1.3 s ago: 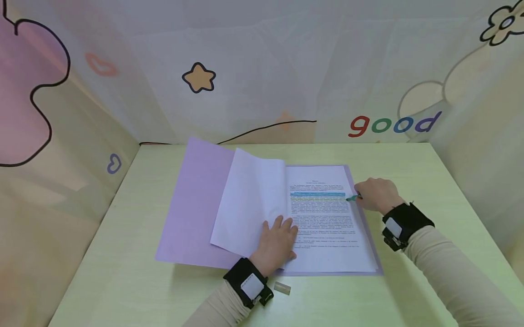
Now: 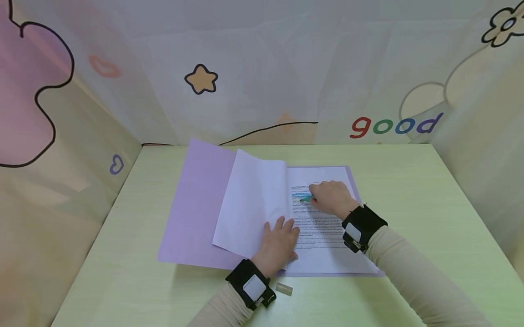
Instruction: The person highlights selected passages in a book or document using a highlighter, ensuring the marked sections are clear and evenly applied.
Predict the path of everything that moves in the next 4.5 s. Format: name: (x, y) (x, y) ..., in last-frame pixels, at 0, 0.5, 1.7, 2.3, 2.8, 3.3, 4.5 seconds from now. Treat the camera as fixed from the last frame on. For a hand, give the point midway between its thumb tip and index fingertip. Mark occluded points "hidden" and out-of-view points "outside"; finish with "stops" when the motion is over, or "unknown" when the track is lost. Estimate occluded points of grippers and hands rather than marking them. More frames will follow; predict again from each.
green highlighter pen: (309, 199) (302, 199) (301, 199) (301, 200) (306, 200) (309, 200) (321, 200)

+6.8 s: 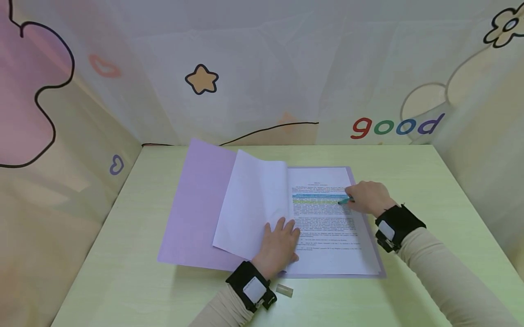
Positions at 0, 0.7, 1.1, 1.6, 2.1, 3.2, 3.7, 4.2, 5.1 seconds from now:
green highlighter pen: (347, 201) (355, 201) (357, 201) (358, 201) (358, 201) (334, 197) (339, 204) stops
left hand: (300, 239) (300, 239) (300, 239) (300, 239) (300, 239) (300, 238) (300, 238) (316, 247) (333, 260)
right hand: (350, 200) (356, 200) (358, 200) (359, 201) (359, 200) (338, 199) (342, 205) stops

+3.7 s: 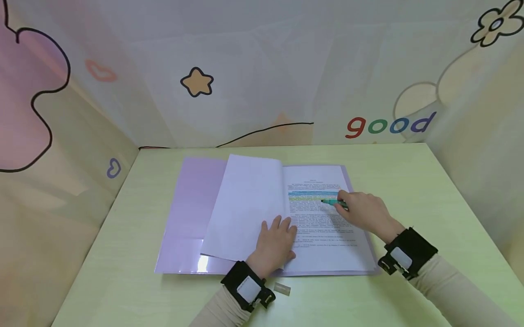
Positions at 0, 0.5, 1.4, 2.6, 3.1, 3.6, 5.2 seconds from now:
green highlighter pen: (334, 203) (336, 203) (337, 202) (352, 192) (362, 178) (358, 181) (345, 191)
printed page with blue and yellow highlights: (323, 216) (323, 216) (323, 217) (322, 213) (316, 210) (290, 206) hidden
left hand: (297, 236) (313, 245) (329, 258) (318, 247) (304, 245) (278, 247) unknown
right hand: (337, 204) (339, 204) (340, 203) (353, 194) (364, 182) (360, 185) (347, 193)

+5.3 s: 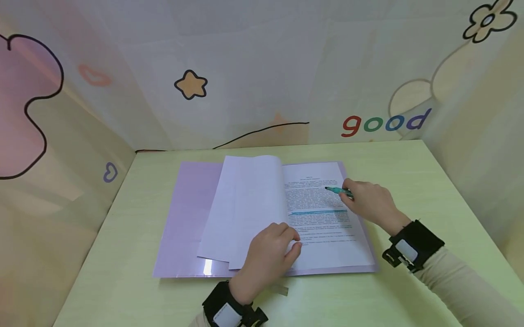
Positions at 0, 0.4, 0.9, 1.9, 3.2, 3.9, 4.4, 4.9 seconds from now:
green highlighter pen: (339, 191) (331, 192) (321, 191) (306, 189) (298, 192) stops
left hand: (299, 237) (319, 235) (309, 238) (303, 243) unknown
right hand: (341, 193) (334, 194) (323, 190) (310, 188) (302, 190) stops

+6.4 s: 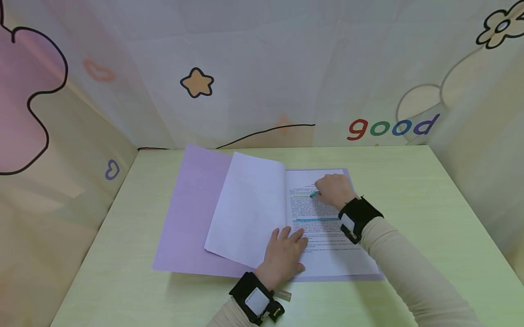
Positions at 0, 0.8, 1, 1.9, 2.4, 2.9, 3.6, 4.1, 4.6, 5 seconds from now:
green highlighter pen: (316, 194) (325, 194) (328, 194) (335, 194) (341, 193) (345, 193) (349, 193) (350, 193) (328, 190) (308, 193)
right hand: (321, 191) (330, 191) (332, 192) (339, 192) (345, 192) (349, 193) (353, 193) (354, 192) (333, 189) (313, 191)

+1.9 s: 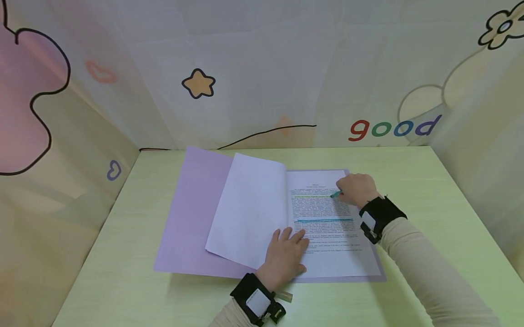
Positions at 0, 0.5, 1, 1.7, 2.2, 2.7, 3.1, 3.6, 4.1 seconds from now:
green highlighter pen: (337, 194) (342, 194) (346, 194) (351, 194) (352, 193) (329, 191) (309, 194) (299, 196) (299, 197)
right hand: (341, 192) (346, 192) (351, 193) (355, 194) (355, 193) (334, 190) (314, 192) (304, 194) (304, 194)

